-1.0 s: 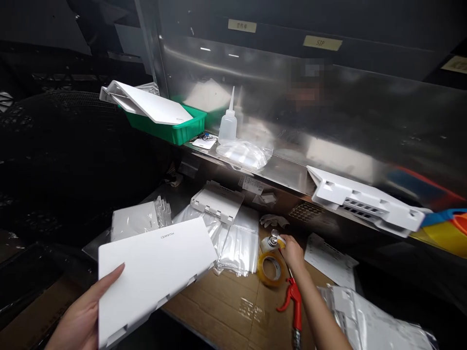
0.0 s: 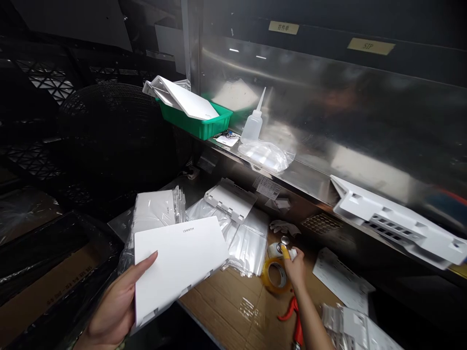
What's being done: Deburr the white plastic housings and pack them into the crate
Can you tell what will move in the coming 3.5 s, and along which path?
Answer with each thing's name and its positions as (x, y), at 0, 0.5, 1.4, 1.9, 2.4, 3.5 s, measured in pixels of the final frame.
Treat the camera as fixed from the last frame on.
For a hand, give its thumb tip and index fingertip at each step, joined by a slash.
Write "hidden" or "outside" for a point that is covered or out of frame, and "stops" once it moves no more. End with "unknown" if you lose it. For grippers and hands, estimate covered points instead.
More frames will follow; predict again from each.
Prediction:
white plastic housing with logo: (178, 264) (181, 267) (208, 272) (243, 302) (250, 316) (256, 311)
small white wiping cloth: (293, 254) (292, 254) (294, 255) (246, 319) (249, 327) (258, 323)
left hand: (164, 257)/(169, 249) (172, 263)/(171, 253) (176, 258)/(187, 246) (205, 285)/(224, 259) (223, 314)/(238, 279) (237, 314)/(249, 279)
right hand: (284, 250)/(290, 248) (286, 249)/(291, 248) (289, 262)/(286, 253) (239, 324)/(243, 318) (248, 329)/(250, 326) (254, 322)/(258, 326)

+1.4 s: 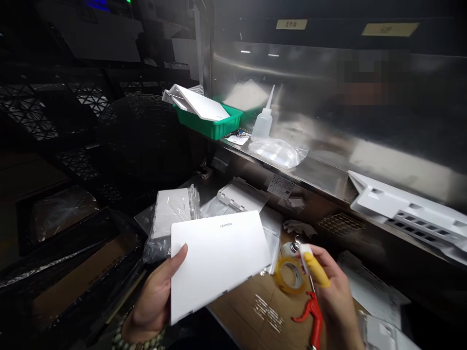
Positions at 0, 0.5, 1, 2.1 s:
white plastic housing with logo: (219, 261) (250, 285) (255, 297) (262, 294)
small white wiping cloth: (305, 252) (252, 300) (255, 307) (264, 305)
left hand: (190, 245)/(200, 237) (215, 266)/(233, 247) (230, 289)/(246, 265) (242, 291)/(256, 267)
right hand: (300, 258)/(297, 250) (246, 305)/(249, 299) (254, 310)/(256, 306) (260, 305)/(263, 308)

